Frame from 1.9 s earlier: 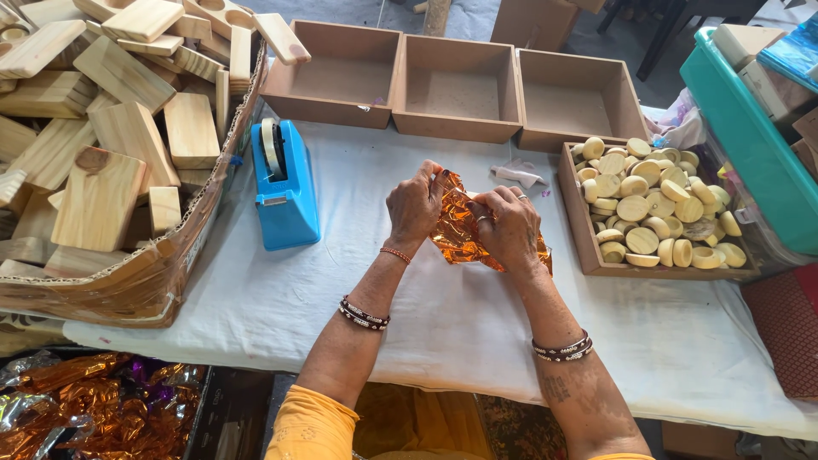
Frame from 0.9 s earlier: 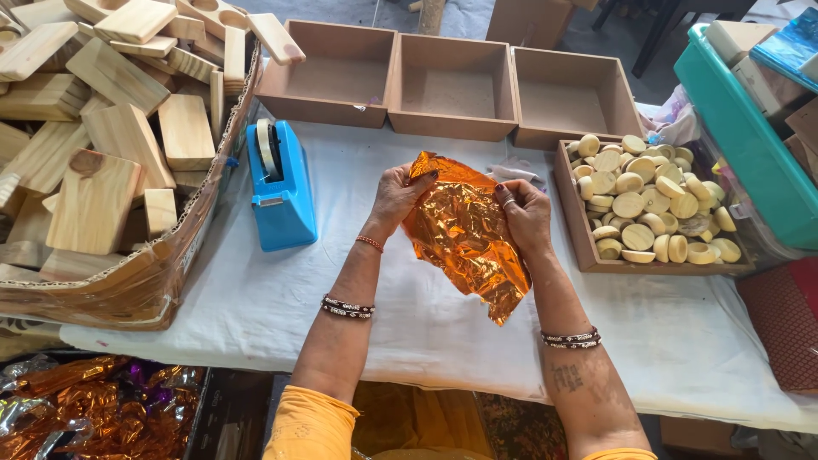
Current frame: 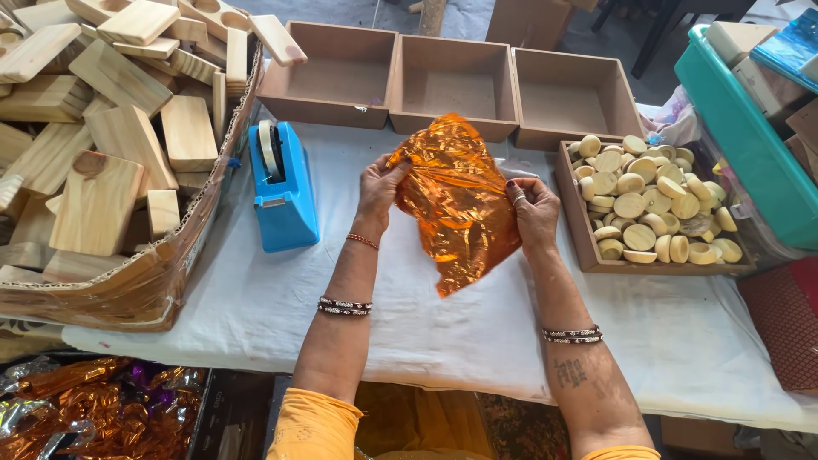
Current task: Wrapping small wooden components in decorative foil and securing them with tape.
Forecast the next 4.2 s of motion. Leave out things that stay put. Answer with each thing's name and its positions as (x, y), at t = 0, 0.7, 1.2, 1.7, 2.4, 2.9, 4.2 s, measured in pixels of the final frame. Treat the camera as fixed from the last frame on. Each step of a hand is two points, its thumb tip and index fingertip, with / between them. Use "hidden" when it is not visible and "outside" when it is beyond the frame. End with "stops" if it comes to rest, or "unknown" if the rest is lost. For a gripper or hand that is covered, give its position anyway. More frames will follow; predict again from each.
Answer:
orange and silver foil sheet: (456, 202) (389, 109) (429, 191) (429, 186) (423, 193) (434, 182) (437, 185)
rectangular wooden block: hidden (469, 195) (503, 169) (467, 200) (487, 177) (448, 199) (458, 205)
left hand: (411, 164)/(413, 158) (429, 163)/(437, 150) (503, 251)/(499, 229) (428, 186)/(430, 166) (472, 238)/(469, 222) (422, 167)/(419, 165) (444, 212)/(446, 208)
right hand: (510, 182)/(509, 184) (459, 221)/(479, 183) (499, 179)/(530, 160) (471, 215)/(483, 183) (486, 195)/(506, 165) (455, 219)/(463, 185) (493, 186)/(495, 186)

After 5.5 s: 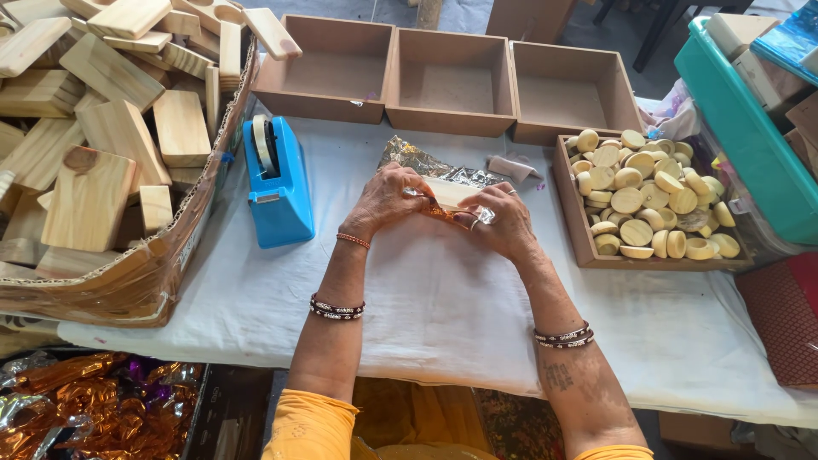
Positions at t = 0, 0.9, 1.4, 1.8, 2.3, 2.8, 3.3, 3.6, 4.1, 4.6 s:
orange and silver foil sheet: (437, 179) (435, 179) (425, 192) (428, 191) (407, 186) (407, 186) (407, 186) (407, 186) (416, 185) (422, 187)
rectangular wooden block: (451, 194) (455, 194) (454, 195) (453, 192) (461, 183) (478, 173) (464, 173) (462, 172) (476, 171) (485, 167)
left hand: (429, 206)/(431, 196) (435, 203)/(434, 195) (428, 194)/(422, 192) (430, 209)/(439, 169) (454, 197)/(453, 165) (476, 190)/(464, 159) (470, 186)/(460, 166) (457, 173)/(452, 169) (470, 225)/(470, 219) (457, 232)/(456, 227)
right hand: (458, 218)/(464, 204) (472, 204)/(475, 198) (460, 220)/(471, 173) (462, 216)/(473, 178) (468, 194)/(478, 170) (485, 178)/(490, 160) (481, 178)/(475, 160) (475, 186)/(473, 167) (498, 175)/(489, 164) (502, 172)/(497, 166)

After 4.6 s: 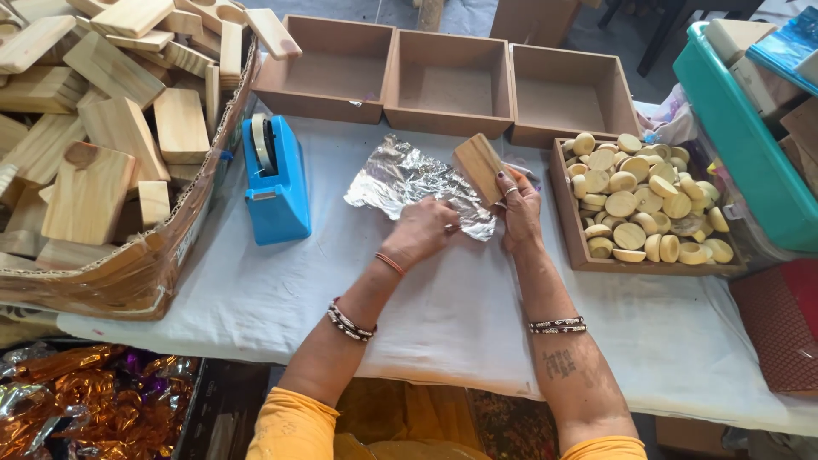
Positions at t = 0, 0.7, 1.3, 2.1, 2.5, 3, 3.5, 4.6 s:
orange and silver foil sheet: (417, 185) (444, 186) (435, 190) (439, 199) (447, 209) (460, 207) (465, 204) (466, 200)
rectangular wooden block: (484, 170) (462, 210) (453, 201) (455, 201) (453, 201) (458, 198) (462, 198) (471, 199)
left hand: (456, 234)/(455, 230) (456, 194)/(456, 188) (403, 178)/(370, 157) (403, 191)/(384, 173) (415, 182)/(412, 162) (442, 192)/(443, 164) (446, 205)/(450, 161) (440, 204)/(455, 206)
right hand: (501, 175)/(496, 169) (468, 194)/(461, 193) (470, 192)/(468, 186) (472, 219)/(454, 193) (469, 218)/(453, 194) (469, 221)/(454, 194) (456, 209)/(454, 184) (455, 256)/(448, 229)

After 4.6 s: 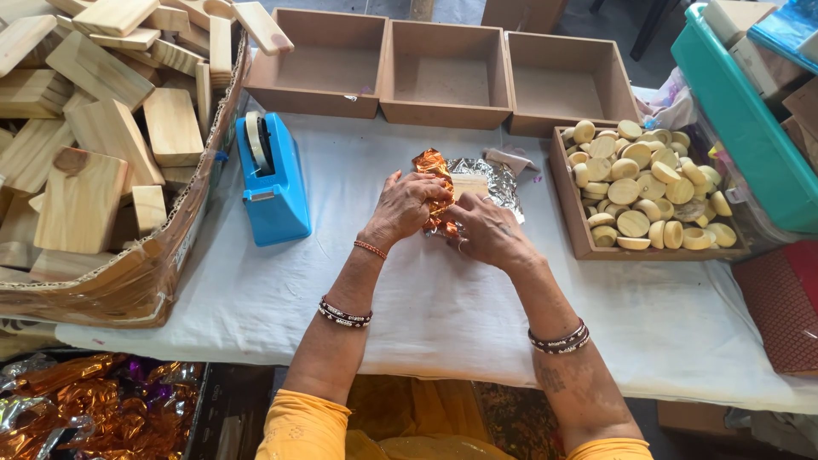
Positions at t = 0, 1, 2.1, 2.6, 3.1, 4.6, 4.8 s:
left hand: (433, 195)/(448, 197) (444, 226)/(442, 184) (435, 198)/(441, 188) (434, 197)/(441, 187) (445, 210)/(444, 204) (443, 187)/(440, 187) (444, 191)/(444, 187)
right hand: (450, 248)/(442, 220) (456, 229)/(444, 198) (467, 210)/(465, 197) (472, 202)/(477, 189) (476, 203)/(477, 193) (470, 182)/(478, 183) (471, 185)/(479, 187)

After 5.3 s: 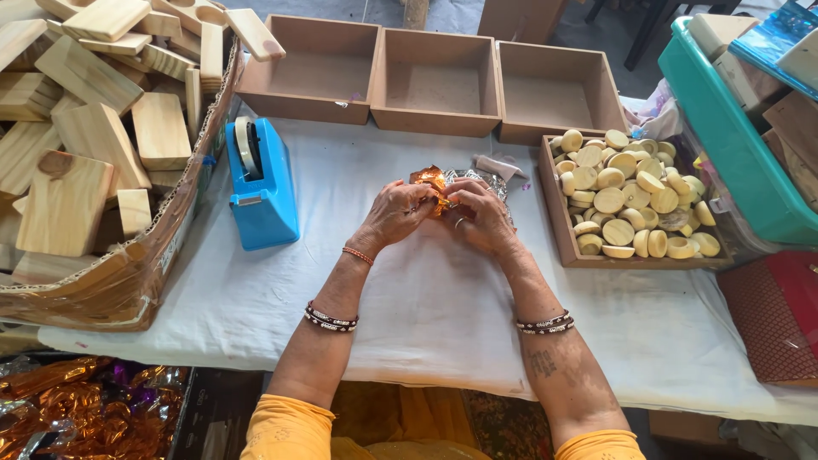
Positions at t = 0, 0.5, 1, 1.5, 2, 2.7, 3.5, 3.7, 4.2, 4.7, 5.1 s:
orange and silver foil sheet: (450, 193) (447, 196) (449, 204) (430, 197) (440, 192) (442, 191) (444, 192) (444, 191) (442, 196) (444, 196) (447, 201)
left hand: (434, 203)/(435, 201) (436, 193)/(432, 189) (426, 181)/(397, 147) (344, 174)/(342, 150) (444, 260)/(445, 237) (452, 201)/(444, 202) (451, 197)/(442, 199) (454, 197)/(446, 200) (446, 161)/(452, 152) (446, 177)/(455, 176) (447, 190)/(450, 194)
right hand: (444, 218)/(443, 198) (449, 197)/(456, 196) (456, 206)/(457, 189) (458, 225)/(454, 188) (469, 230)/(456, 190) (462, 207)/(460, 208) (460, 203)/(464, 204) (460, 203)/(463, 205) (457, 204)/(463, 201) (454, 204)/(462, 200) (455, 212)/(462, 172)

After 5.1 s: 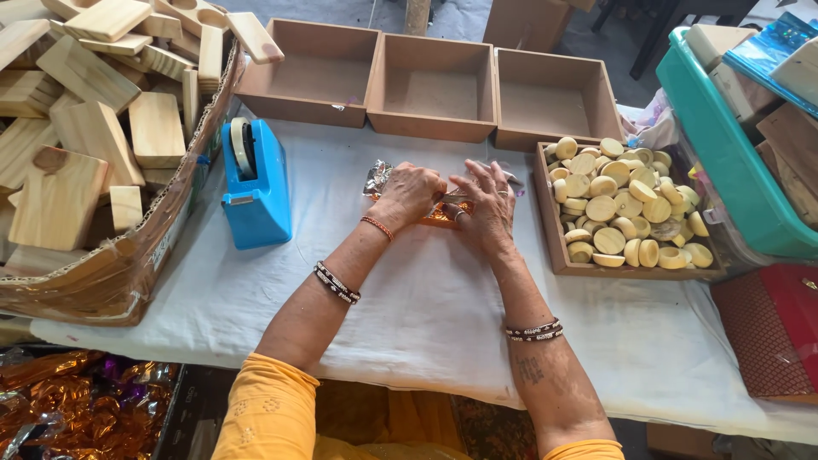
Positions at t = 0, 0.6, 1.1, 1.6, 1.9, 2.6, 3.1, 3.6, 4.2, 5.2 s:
orange and silver foil sheet: (438, 204) (426, 204) (429, 201) (432, 205) (426, 206) (427, 205) (421, 205) (443, 208) stops
left hand: (438, 193)/(441, 197) (401, 181)/(405, 177) (442, 207)/(431, 174) (426, 199)/(421, 193) (413, 184)/(401, 184) (410, 199)/(407, 196) (387, 173)/(389, 165) (440, 203)/(442, 197) (440, 205)/(444, 183) (440, 205)/(436, 202)
right hand: (445, 215)/(453, 176) (445, 206)/(448, 199) (447, 206)/(450, 200) (447, 206)/(450, 199) (447, 206)/(449, 200) (449, 206)/(450, 200) (447, 206)/(450, 199) (458, 202)/(455, 195) (467, 208)/(462, 176) (449, 210)/(453, 200)

